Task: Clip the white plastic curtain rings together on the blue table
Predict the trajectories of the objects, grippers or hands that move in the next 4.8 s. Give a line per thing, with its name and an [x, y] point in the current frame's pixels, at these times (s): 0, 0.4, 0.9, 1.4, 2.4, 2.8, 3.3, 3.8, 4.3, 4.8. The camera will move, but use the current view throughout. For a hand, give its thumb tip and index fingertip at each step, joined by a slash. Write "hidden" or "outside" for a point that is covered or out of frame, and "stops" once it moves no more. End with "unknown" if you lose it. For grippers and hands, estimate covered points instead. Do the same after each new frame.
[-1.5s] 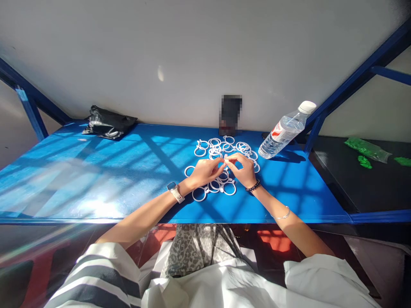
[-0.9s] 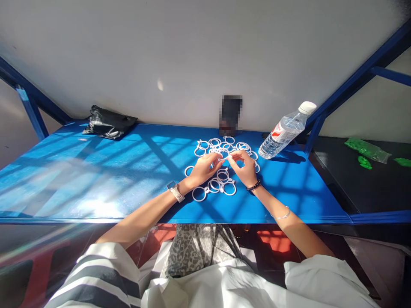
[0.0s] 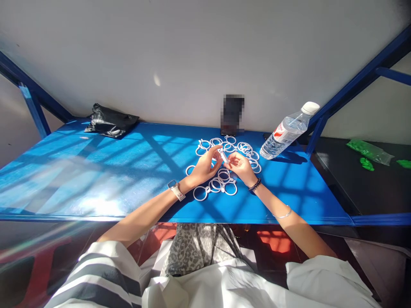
left hand: [221, 160]/[223, 148] [222, 163]/[225, 153] [225, 160]/[224, 159] [222, 157]/[220, 161] [226, 162]/[223, 162] [225, 161]/[223, 163] [222, 161]/[220, 165] [220, 163]/[218, 166] [221, 159]/[219, 161] [220, 157]/[221, 155]
right hand: [223, 164]/[228, 162] [225, 163]/[231, 164] [225, 161]/[231, 160] [225, 160]/[226, 158] [226, 159]/[226, 160] [225, 159]/[226, 159] [225, 160]/[227, 160] [231, 155]/[232, 163] stops

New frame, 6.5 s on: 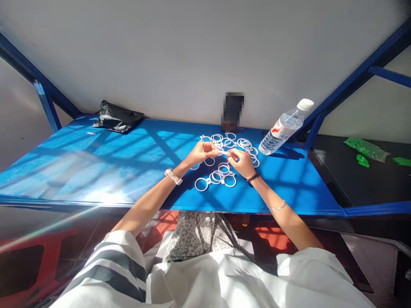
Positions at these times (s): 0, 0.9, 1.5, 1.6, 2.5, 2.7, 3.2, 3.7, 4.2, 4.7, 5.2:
left hand: [222, 153]/[216, 154] [224, 149]/[221, 151] [225, 152]/[220, 153] [225, 152]/[221, 153] [222, 155]/[221, 156] [222, 154]/[223, 154] [222, 158]/[219, 161] [222, 159]/[219, 162] [224, 159]/[220, 162] [224, 159]/[220, 162] [222, 157]/[221, 157]
right hand: [228, 155]/[226, 156] [223, 157]/[226, 164] [225, 156]/[226, 162] [225, 156]/[226, 162] [225, 157]/[225, 157] [226, 156]/[226, 158] [227, 160]/[226, 162] [227, 159]/[223, 156] [228, 160]/[226, 158] stops

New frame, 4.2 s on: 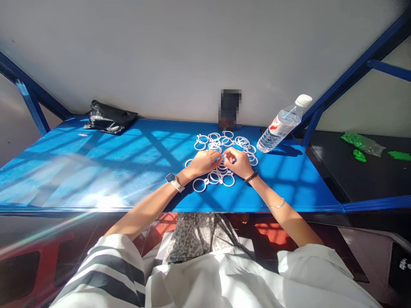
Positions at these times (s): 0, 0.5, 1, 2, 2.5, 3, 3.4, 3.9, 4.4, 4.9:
white plastic curtain ring: [221, 156] [222, 156] [221, 154] [219, 151] [220, 148] [221, 148] [219, 154] [214, 179] [214, 179] hidden
left hand: [221, 158]/[217, 161] [221, 158]/[218, 161] [220, 156]/[219, 156] [223, 154]/[220, 148] [222, 149]/[224, 141] [220, 150]/[225, 140] [221, 150]/[228, 147] [216, 144]/[218, 146] [211, 151]/[216, 151] [212, 160]/[209, 165]
right hand: [226, 159]/[224, 157] [226, 157]/[226, 158] [224, 156]/[225, 156] [224, 156]/[225, 156] [222, 156]/[225, 157] [221, 156]/[222, 159] [221, 159]/[220, 162] [220, 162]/[218, 160] [223, 158]/[222, 158] [215, 168]/[214, 167]

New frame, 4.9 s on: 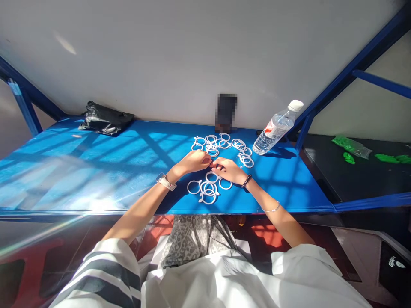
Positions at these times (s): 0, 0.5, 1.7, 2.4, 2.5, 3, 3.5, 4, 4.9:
white plastic curtain ring: hidden hidden [200, 143] [209, 148] [212, 150] [214, 153] [217, 152] [217, 158] [220, 159]
left hand: [208, 162]/[206, 167] [197, 149]/[195, 154] [199, 146]/[199, 147] [213, 148]/[207, 151] [214, 150]/[208, 153] [212, 152]/[209, 153] [214, 151]/[212, 153] [215, 151]/[215, 161] [222, 155]/[220, 168]
right hand: [211, 169]/[211, 169] [217, 163]/[212, 158] [203, 203]/[191, 177] [214, 160]/[210, 160] [220, 155]/[215, 155] [219, 156]/[217, 150] [222, 152]/[218, 153] [224, 152]/[223, 160] [224, 155]/[225, 164]

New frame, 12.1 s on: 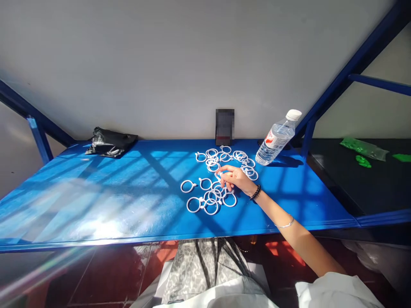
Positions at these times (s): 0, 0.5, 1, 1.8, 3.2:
right hand: [220, 176]/[216, 175] [219, 177]/[216, 175] [222, 174]/[216, 173] [223, 173]/[223, 173] [223, 171]/[224, 171]

